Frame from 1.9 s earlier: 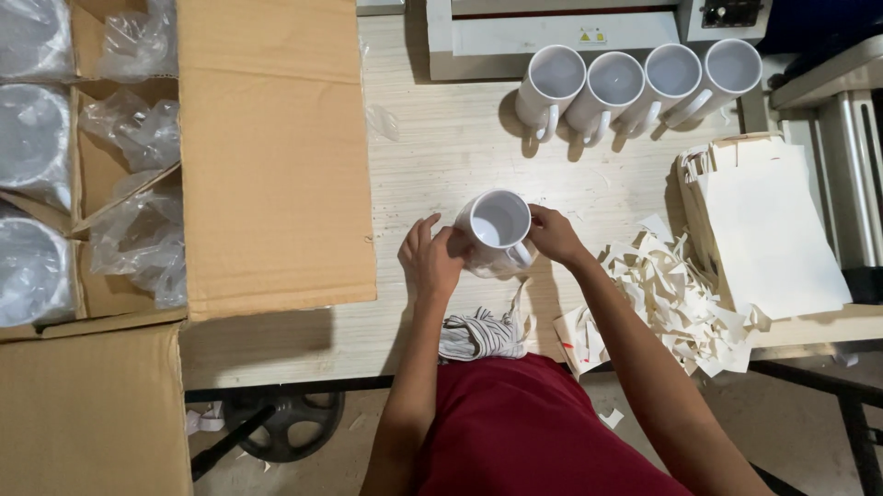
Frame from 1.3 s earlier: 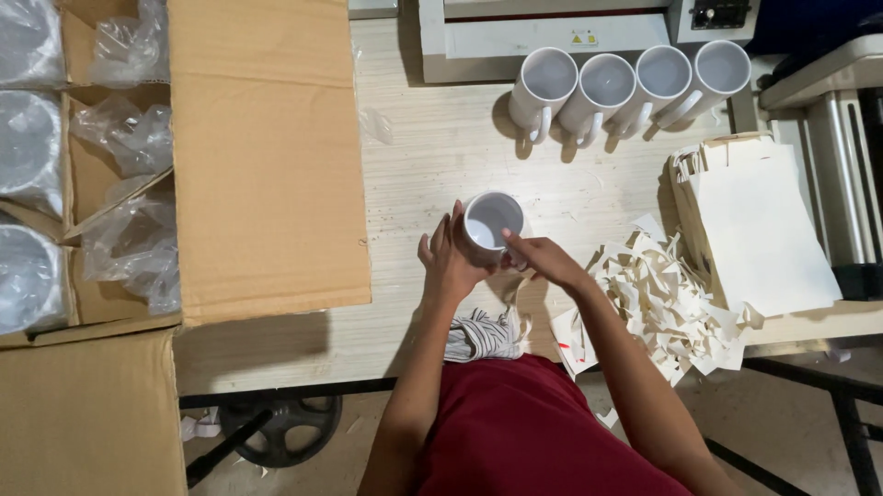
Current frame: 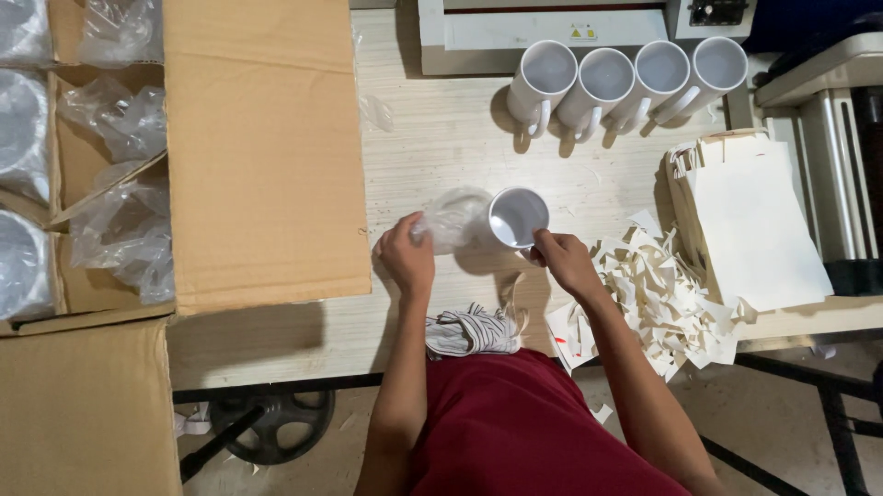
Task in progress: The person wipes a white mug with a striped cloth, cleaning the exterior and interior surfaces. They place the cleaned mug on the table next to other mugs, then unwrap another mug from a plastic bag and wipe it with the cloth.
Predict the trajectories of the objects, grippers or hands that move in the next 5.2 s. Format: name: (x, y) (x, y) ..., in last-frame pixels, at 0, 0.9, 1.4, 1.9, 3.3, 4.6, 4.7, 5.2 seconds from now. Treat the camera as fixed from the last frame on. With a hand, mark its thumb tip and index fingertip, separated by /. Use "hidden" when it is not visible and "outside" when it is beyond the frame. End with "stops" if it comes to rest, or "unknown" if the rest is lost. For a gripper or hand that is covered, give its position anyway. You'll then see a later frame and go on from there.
clear plastic bag: (454, 220) (432, 213) stops
striped cloth: (472, 332) (472, 332) (468, 331) (489, 324) (657, 260) (592, 229) (590, 223) (574, 245)
left hand: (427, 234)/(420, 216) (436, 253)/(369, 210) (476, 223)/(456, 194) (486, 257)/(478, 257) (543, 268)/(537, 244) (464, 229)/(471, 247) (466, 230)/(474, 249) (476, 223)/(468, 242)
right hand: (539, 229)/(535, 263) (527, 225)/(526, 260) (495, 305)/(501, 293) (522, 302)/(518, 308) (727, 292)/(697, 297) (545, 286)/(549, 248) (550, 270)/(549, 237) (598, 201)/(539, 206)

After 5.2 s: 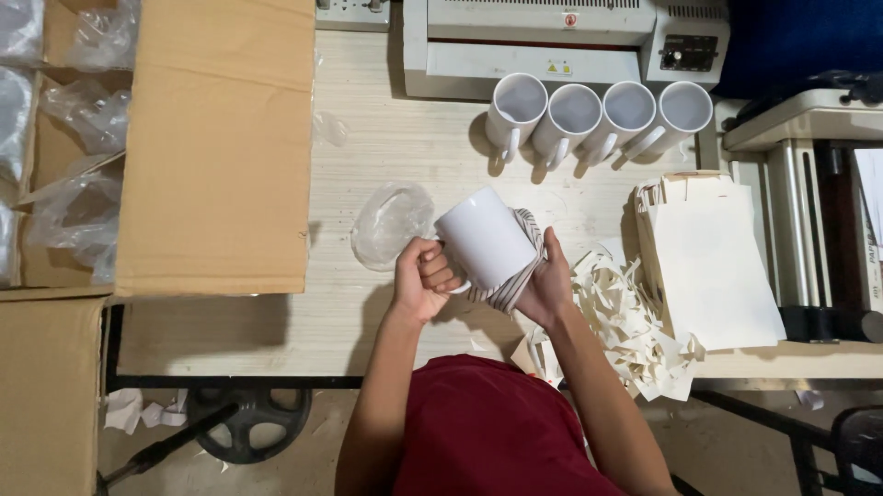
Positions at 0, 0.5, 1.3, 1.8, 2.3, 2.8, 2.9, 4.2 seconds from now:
white ceramic mug: (484, 240) (457, 245) (456, 270) (460, 254) (443, 257) (481, 290) (481, 283) (496, 280)
striped cloth: (515, 269) (512, 253) (498, 279) (506, 275) (555, 278) (522, 308) (528, 295) (538, 258)
left hand: (433, 242)/(423, 259) (425, 237)/(439, 232) (468, 259)/(486, 244) (467, 258)/(483, 258) (451, 251)/(470, 247) (449, 246)/(453, 252) (446, 239)/(456, 241) (430, 245)/(434, 234)
right hand: (548, 229)/(496, 230) (540, 266)/(513, 258) (499, 328)/(491, 288) (525, 293)/(501, 306) (565, 317)/(555, 293) (498, 319)/(499, 292) (513, 290)/(513, 267) (528, 266)/(520, 256)

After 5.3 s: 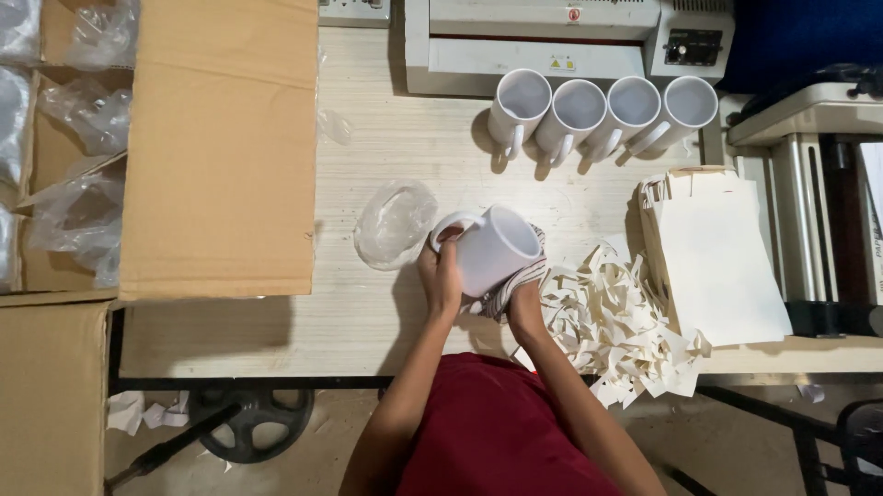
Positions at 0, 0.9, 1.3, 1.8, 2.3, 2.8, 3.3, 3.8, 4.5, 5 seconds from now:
white ceramic mug: (494, 249) (484, 237) (507, 243) (490, 233) (486, 237) (489, 232) (503, 244) (462, 230) (473, 234) (493, 240)
striped cloth: (519, 278) (523, 250) (556, 243) (530, 245) (529, 231) (527, 238) (540, 237) (504, 275) (523, 284) (519, 265)
left hand: (450, 243)/(458, 234) (447, 242)/(459, 230) (462, 240)/(471, 236) (457, 230)/(462, 212) (447, 233)/(457, 210) (469, 241)/(469, 225) (485, 250)/(480, 217) (422, 241)/(438, 228) (433, 244)/(464, 233) (457, 252)/(455, 217)
right hand: (522, 262)/(510, 253) (505, 267)/(510, 242) (554, 230)/(543, 219) (500, 265)/(519, 221) (521, 225)/(520, 216) (507, 248)/(519, 217) (549, 226)/(522, 229) (505, 294)/(499, 284) (505, 322)/(513, 260) (512, 249)/(507, 232)

